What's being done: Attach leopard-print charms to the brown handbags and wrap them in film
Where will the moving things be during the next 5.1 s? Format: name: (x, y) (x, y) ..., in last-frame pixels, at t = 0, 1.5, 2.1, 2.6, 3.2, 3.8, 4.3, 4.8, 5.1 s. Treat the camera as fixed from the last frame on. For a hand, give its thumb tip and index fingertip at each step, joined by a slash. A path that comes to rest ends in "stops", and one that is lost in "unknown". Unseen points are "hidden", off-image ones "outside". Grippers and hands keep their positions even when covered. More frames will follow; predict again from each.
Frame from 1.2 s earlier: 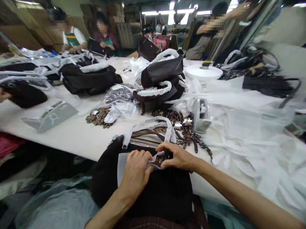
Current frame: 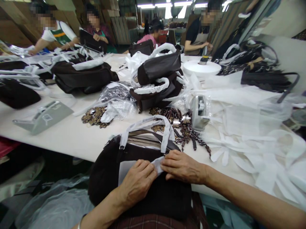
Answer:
white protective film sheet: (136, 169) (149, 185) (147, 188) (150, 185) (154, 173) (150, 177) (146, 187) (143, 193) (144, 191)
leopard-print charm: hidden hidden (145, 203) (146, 198) hidden hidden (144, 195) stops
left hand: (155, 178)/(157, 175) (167, 173)/(164, 172) (170, 176)/(170, 174) (167, 171)/(166, 165) (166, 168)/(164, 165) (168, 168)/(164, 164) (166, 169)/(163, 164) (166, 169)/(165, 165) (163, 169)/(164, 162)
right hand: (166, 179)/(161, 170) (175, 164)/(173, 170) (164, 165)/(167, 171) (173, 164)/(171, 168) (206, 110)/(206, 112) (209, 121)/(212, 124) (193, 135)/(194, 139) (161, 160)/(162, 157) (158, 160)/(165, 156)

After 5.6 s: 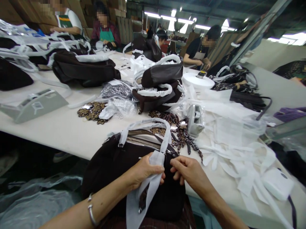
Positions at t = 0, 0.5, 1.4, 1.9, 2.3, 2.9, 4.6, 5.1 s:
white protective film sheet: (145, 190) (145, 192) (133, 197) (137, 191) (139, 189) (135, 183) (146, 176) (146, 175)
leopard-print charm: (143, 198) (146, 194) (133, 193) hidden hidden hidden hidden hidden
left hand: (166, 170)/(161, 162) (158, 172)/(155, 151) (131, 185)/(135, 183) (128, 201)/(137, 192) (128, 204)/(136, 199) (113, 208)/(124, 208) (148, 186)/(144, 186) (148, 184)/(144, 185)
right hand: (169, 160)/(171, 167) (157, 155)/(156, 155) (144, 172)/(139, 175) (139, 176)/(140, 173) (145, 169)/(142, 169) (145, 165)/(140, 164) (210, 125)/(211, 126) (205, 120)/(205, 121)

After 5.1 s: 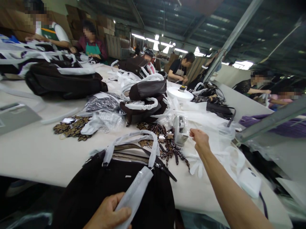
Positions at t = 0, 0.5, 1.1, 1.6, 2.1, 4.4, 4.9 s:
white protective film sheet: (134, 196) (124, 213) (123, 218) (122, 217) (122, 219) hidden hidden
dark brown handbag with wrapped handles: (148, 88) (148, 88) (148, 88) (148, 88) (148, 88) (144, 88) (147, 76)
left hand: (136, 207)/(132, 208) (133, 206)/(133, 203) (133, 209)/(133, 205) (131, 207)/(133, 202) (130, 208)/(132, 195) unknown

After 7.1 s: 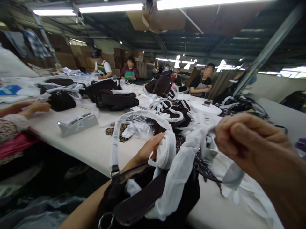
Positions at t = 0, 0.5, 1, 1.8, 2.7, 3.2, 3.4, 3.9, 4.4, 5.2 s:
dark brown handbag with wrapped handles: (151, 194) (148, 194) (153, 192) (162, 187) (157, 187) (158, 182) (158, 172) (165, 180) (166, 160) (164, 161)
coiled white-wrapped shoulder strap: hidden (176, 174) (170, 153) (166, 192) (164, 163) (159, 158) hidden hidden hidden hidden
right hand: (225, 142)/(209, 143) (190, 177)/(170, 175) (175, 158)/(170, 149) (169, 189)/(167, 184) (162, 153)/(159, 154) (162, 164)/(155, 145) (171, 170)/(160, 152) (173, 138)/(171, 139) (189, 140)/(186, 127) (190, 160)/(190, 159)

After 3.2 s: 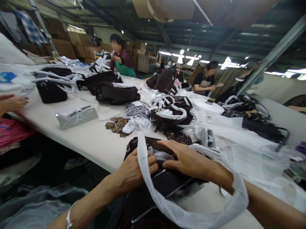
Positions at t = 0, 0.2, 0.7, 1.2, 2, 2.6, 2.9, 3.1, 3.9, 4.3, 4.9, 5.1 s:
dark brown handbag with wrapped handles: (162, 181) (162, 171) (168, 179) (169, 159) (165, 160) (163, 179) (163, 172) (163, 172) (160, 175) (159, 183) stops
leopard-print charm with metal ring: hidden hidden hidden hidden hidden hidden hidden hidden (195, 164) (202, 149) (198, 165) (196, 166)
left hand: (155, 169)/(156, 168) (152, 157)/(153, 158) (157, 140)/(155, 144) (157, 154)/(161, 142) (163, 131)/(164, 128) (160, 176)/(165, 167) (185, 169)/(180, 166) (185, 166)/(179, 161) (182, 159)/(178, 157) (193, 150)/(196, 142) (196, 166)/(195, 167) (192, 165)/(191, 166)
right hand: (166, 163)/(158, 143) (177, 170)/(164, 151) (177, 136)/(174, 137) (193, 139)/(190, 125) (193, 159)/(191, 158) (196, 189)/(190, 181) (193, 193)/(188, 184) (196, 186)/(191, 185) (200, 165)/(195, 164) (212, 149)/(207, 147) (199, 157)/(194, 163) (198, 159)/(192, 163)

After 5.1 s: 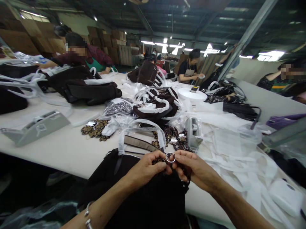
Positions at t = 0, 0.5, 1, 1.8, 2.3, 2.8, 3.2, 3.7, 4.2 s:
leopard-print charm with metal ring: (175, 163) (167, 162) (168, 171) (167, 163) (165, 165) (161, 169) (159, 168) (160, 176) (164, 183)
left hand: (169, 164)/(170, 164) (161, 157)/(160, 148) (160, 163)/(162, 162) (162, 173)/(163, 173) (151, 164)/(153, 164) (152, 156)/(151, 164) (156, 164)/(151, 172) (154, 160)/(149, 168) (161, 164)/(156, 172)
right hand: (175, 156)/(172, 159) (169, 163)/(167, 171) (168, 165)/(168, 174) (168, 158)/(167, 164) (166, 159)/(163, 165) (163, 163)/(159, 171) (163, 162)/(160, 161) (158, 162)/(154, 169) (164, 164)/(161, 174)

